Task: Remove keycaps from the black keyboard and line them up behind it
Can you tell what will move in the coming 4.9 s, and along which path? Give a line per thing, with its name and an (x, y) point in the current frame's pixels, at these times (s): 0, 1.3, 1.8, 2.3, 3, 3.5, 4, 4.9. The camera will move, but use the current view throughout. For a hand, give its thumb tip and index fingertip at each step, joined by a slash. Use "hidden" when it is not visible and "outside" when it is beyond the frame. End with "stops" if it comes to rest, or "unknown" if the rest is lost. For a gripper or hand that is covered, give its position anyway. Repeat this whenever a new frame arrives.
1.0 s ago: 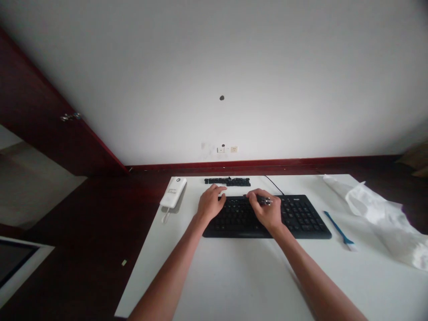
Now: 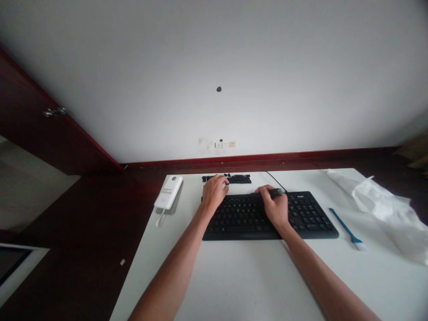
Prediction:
black prying tool: (275, 193) (280, 192) (279, 191) (279, 191) (282, 189) (265, 191) (262, 195) (264, 207)
left hand: (227, 185)/(228, 184) (241, 214)/(243, 213) (240, 213)/(243, 213) (239, 213)/(243, 214) (237, 214)/(242, 211) (238, 207)/(238, 206) (242, 209)/(240, 205) (228, 201)/(226, 196)
right hand: (262, 187)/(256, 192) (270, 187)/(270, 185) (270, 188)/(270, 186) (271, 188)/(269, 186) (273, 185)/(272, 181) (263, 188)/(256, 193) (254, 195)/(251, 197) (269, 194)/(267, 193)

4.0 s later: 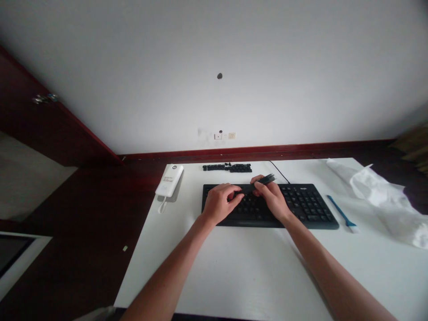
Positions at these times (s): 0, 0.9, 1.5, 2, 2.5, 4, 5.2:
black prying tool: (263, 181) (265, 193) (255, 183) (246, 186) (247, 185) (246, 186) (234, 155)
left hand: (243, 195)/(241, 191) (228, 189)/(227, 183) (228, 188)/(227, 184) (228, 189)/(226, 185) (228, 189)/(226, 184) (227, 189)/(227, 185) (215, 180)/(219, 183)
right hand: (255, 182)/(252, 183) (270, 180)/(268, 179) (238, 176)/(251, 191) (232, 180)/(241, 195) (234, 180)/(242, 195) (234, 182)/(240, 196) (235, 160)/(226, 155)

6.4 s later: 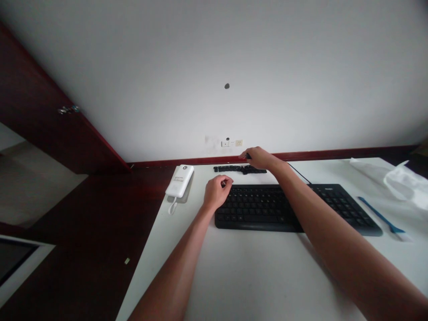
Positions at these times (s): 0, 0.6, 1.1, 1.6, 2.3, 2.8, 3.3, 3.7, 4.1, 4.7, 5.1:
black prying tool: (249, 156) (249, 163) (248, 166) (255, 161) (263, 186) (261, 188) (261, 188) (265, 180) (273, 180) (269, 181) (268, 183)
right hand: (250, 159)/(240, 159) (249, 172)/(245, 173) (250, 178)/(244, 174) (254, 174)/(250, 170) (272, 200)/(267, 197) (270, 200)/(268, 198) (270, 202)/(266, 198) (261, 194)/(262, 189) (253, 173)/(251, 177) (248, 164)/(253, 169) (270, 148)/(273, 167)

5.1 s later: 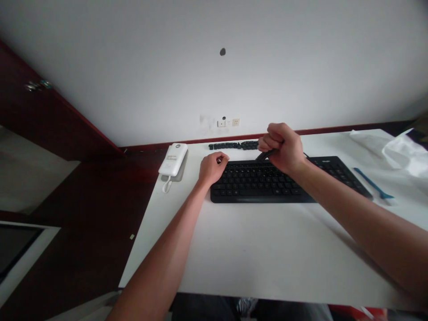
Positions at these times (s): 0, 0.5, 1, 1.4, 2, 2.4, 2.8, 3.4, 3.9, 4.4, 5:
black prying tool: (265, 154) hidden hidden hidden hidden hidden (271, 154) (271, 147) (278, 114) (256, 143) (254, 146)
right hand: (270, 114)/(272, 137) (266, 141)/(285, 148) (255, 149)/(275, 158) (253, 152)/(273, 160) (253, 153)/(271, 162) (253, 153)/(271, 162) (251, 155)/(270, 165) (252, 148)/(269, 155) (261, 118)/(268, 123) (255, 145)/(247, 144) (250, 150)/(247, 148)

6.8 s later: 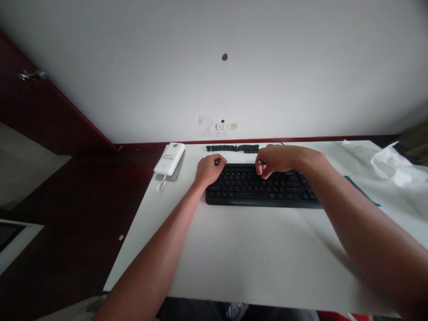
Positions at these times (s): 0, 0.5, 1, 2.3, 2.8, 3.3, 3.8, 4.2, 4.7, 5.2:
black prying tool: (261, 163) (259, 164) (260, 162) hidden hidden (270, 156) (270, 154) (268, 156) (265, 154) (262, 152)
right hand: (266, 177)/(260, 175) (265, 178)/(260, 176) (264, 178)/(259, 175) (258, 146)/(278, 155) (258, 154)/(277, 160) (252, 161)/(272, 167) (253, 159)/(272, 164) (251, 161)/(270, 166) (265, 143)/(281, 151) (256, 154)/(254, 148)

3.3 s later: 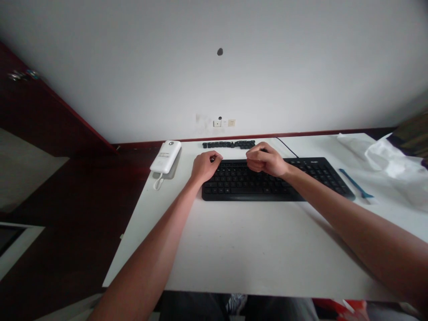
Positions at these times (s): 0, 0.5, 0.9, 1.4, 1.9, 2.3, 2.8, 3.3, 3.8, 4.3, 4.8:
black prying tool: (263, 151) (264, 149) (262, 151) (259, 149) (257, 147) (255, 152) (261, 150) (264, 149) (281, 140) (266, 160) (265, 161)
black keycap: hidden hidden hidden hidden (250, 147) (251, 151) (252, 156) (254, 156) (260, 152) (259, 171) hidden
right hand: (245, 157)/(266, 162) (247, 154)/(266, 159) (245, 157)/(264, 161) (258, 138)/(274, 146) (251, 150)/(249, 144) (251, 151)/(245, 147) (256, 154)/(255, 156) (257, 154)/(252, 153) (264, 154)/(256, 150) (262, 173)/(257, 171) (264, 173)/(259, 172)

